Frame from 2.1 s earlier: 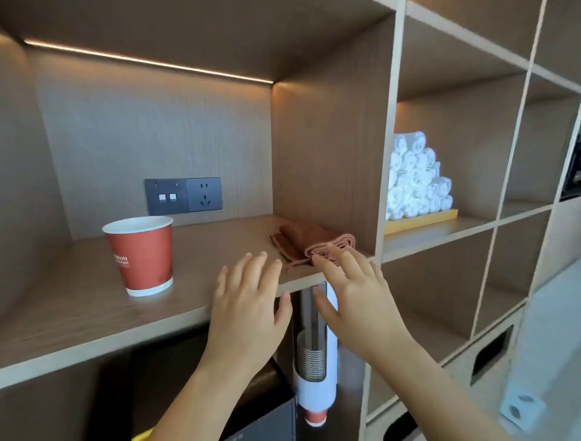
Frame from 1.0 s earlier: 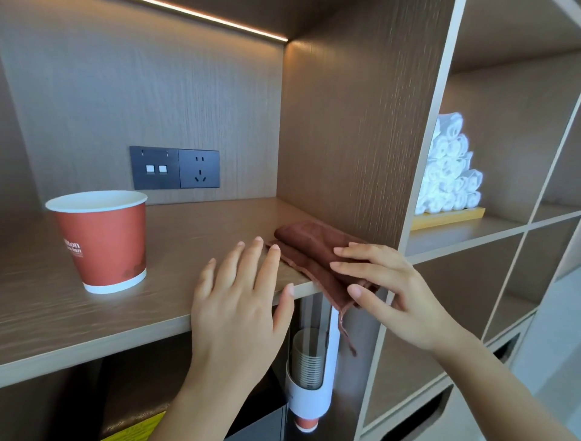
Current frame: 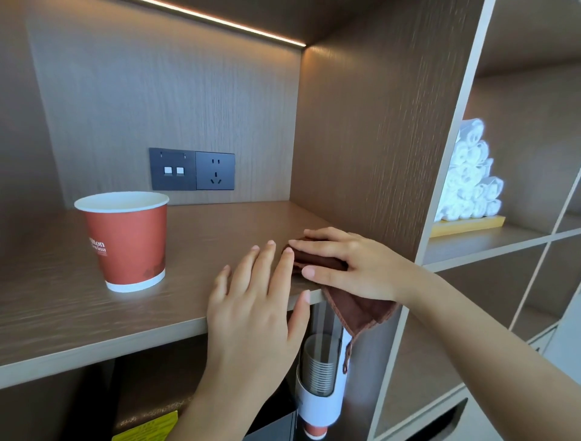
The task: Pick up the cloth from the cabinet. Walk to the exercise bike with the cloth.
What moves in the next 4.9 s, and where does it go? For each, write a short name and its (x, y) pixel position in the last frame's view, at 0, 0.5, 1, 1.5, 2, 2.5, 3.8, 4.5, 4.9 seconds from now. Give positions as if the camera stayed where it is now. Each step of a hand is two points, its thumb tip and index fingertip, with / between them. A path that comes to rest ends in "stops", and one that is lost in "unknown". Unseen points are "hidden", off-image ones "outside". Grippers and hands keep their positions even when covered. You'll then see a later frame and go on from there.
brown cloth: (345, 289) (337, 281) (351, 331) outside hidden hidden hidden hidden hidden
left hand: (300, 289)/(281, 258) (302, 291)/(280, 255) (296, 349)/(293, 300) outside outside unknown
right hand: (305, 269)/(284, 238) (312, 272)/(298, 245) (333, 314)/(324, 274) outside/(409, 430) unknown

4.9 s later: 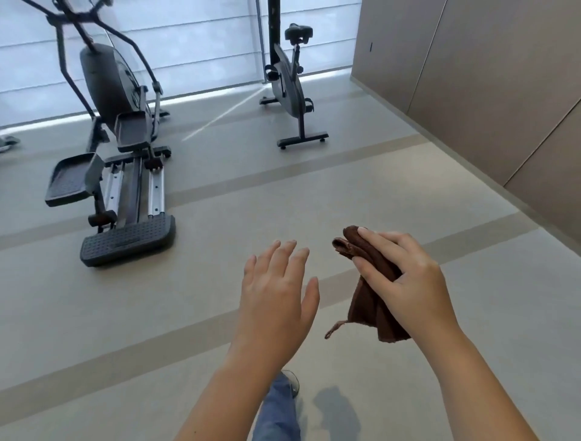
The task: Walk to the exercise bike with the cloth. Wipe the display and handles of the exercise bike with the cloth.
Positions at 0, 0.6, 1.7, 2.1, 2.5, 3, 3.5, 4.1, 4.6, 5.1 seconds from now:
brown cloth: (374, 282) (266, 106) (254, 30) (230, 7) (234, 6) outside outside outside outside outside
left hand: (310, 282)/(302, 252) (242, 113)/(238, 101) (239, 33)/(236, 29) (219, 16)/(216, 9) (224, 14)/(221, 7) outside outside outside outside outside
right hand: (355, 259)/(357, 227) (256, 98)/(256, 81) (248, 25)/(249, 18) (224, 4)/outside (230, 3)/outside outside outside outside outside outside

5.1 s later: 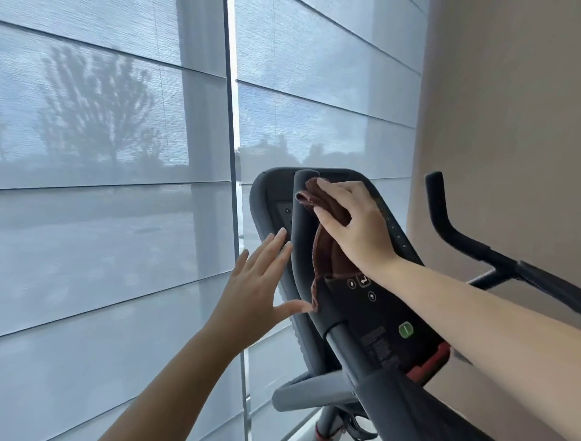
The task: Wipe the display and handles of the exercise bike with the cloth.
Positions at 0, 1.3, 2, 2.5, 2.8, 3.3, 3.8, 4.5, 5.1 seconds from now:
brown cloth: (331, 232) (324, 210) (307, 230) (303, 243) (296, 254) (291, 226) (280, 216) (282, 272) (297, 296)
left hand: (314, 304)/(293, 239) (304, 297)/(298, 242) (286, 288)/(292, 255) (292, 246)/(296, 246) (287, 243)/(295, 243) (283, 237)/(290, 238) (279, 238)/(290, 238) (277, 244)/(292, 239) (278, 252)/(292, 242)
right hand: (318, 209)/(320, 181) (312, 187)/(309, 158) (296, 218)/(298, 190) (299, 226)/(299, 199) (300, 246)/(294, 220) (292, 216)/(298, 182) (280, 200)/(284, 171) (290, 253)/(294, 227) (306, 284)/(306, 260)

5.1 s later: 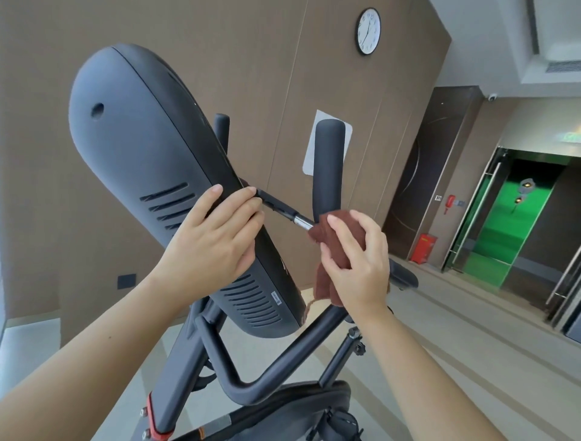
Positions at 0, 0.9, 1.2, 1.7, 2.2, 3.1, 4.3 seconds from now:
brown cloth: (338, 253) (376, 263) (398, 274) (420, 278) (402, 272) (413, 276) (417, 268)
left hand: (248, 226)/(250, 206) (331, 241)/(336, 211) (342, 243)/(334, 216) (360, 254)/(346, 235) (373, 253)/(345, 237) (375, 252)/(351, 241) (404, 266)/(360, 250)
right hand: (325, 241)/(332, 217) (355, 252)/(351, 224) (374, 260)/(367, 235) (391, 265)/(384, 248) (379, 256)/(365, 234) (398, 266)/(389, 249) (401, 272)/(399, 248)

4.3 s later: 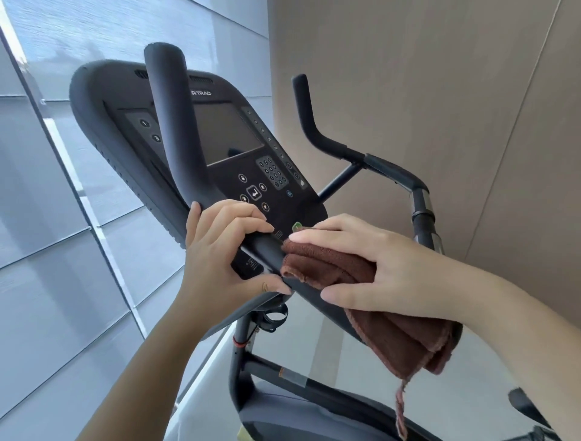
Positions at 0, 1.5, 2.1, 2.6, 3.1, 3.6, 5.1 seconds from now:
brown cloth: (377, 305) (462, 277) (420, 279) (414, 279) (469, 297) (411, 299) (425, 341)
left hand: (301, 275)/(272, 229) (376, 317)/(313, 246) (370, 315)/(309, 247) (374, 321)/(309, 248) (380, 318)/(315, 246) (353, 323)/(307, 244) (351, 332)/(307, 255)
right hand: (318, 290)/(285, 235) (419, 284)/(391, 267) (383, 289)/(359, 273) (380, 285)/(349, 257) (440, 302)/(413, 291) (360, 306)/(328, 274) (401, 345)/(378, 311)

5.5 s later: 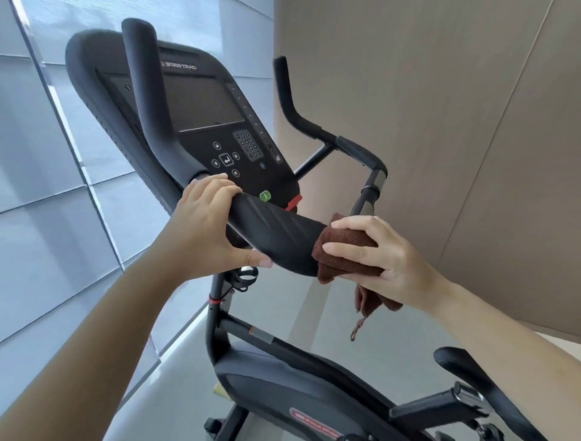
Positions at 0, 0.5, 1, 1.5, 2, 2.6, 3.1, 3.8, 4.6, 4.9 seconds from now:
brown cloth: (354, 257) (364, 254) (360, 250) (360, 238) (366, 226) (364, 225) (366, 223) (368, 215) (372, 213) (375, 219)
left hand: (279, 260)/(243, 194) (343, 258)/(320, 235) (343, 252)/(321, 238) (340, 253)/(321, 243) (343, 250)/(318, 246) (337, 243)/(315, 244) (341, 243)/(319, 243) (349, 257)/(321, 240) (358, 237)/(338, 229) (356, 241)/(337, 232)
right hand: (338, 266)/(324, 241) (342, 235)/(333, 208) (340, 231)/(333, 215) (338, 216)/(332, 207) (345, 210)/(335, 208) (347, 210)/(339, 205) (353, 208)/(343, 201) (359, 203)/(347, 196) (362, 186)/(348, 183) (378, 231)/(349, 194)

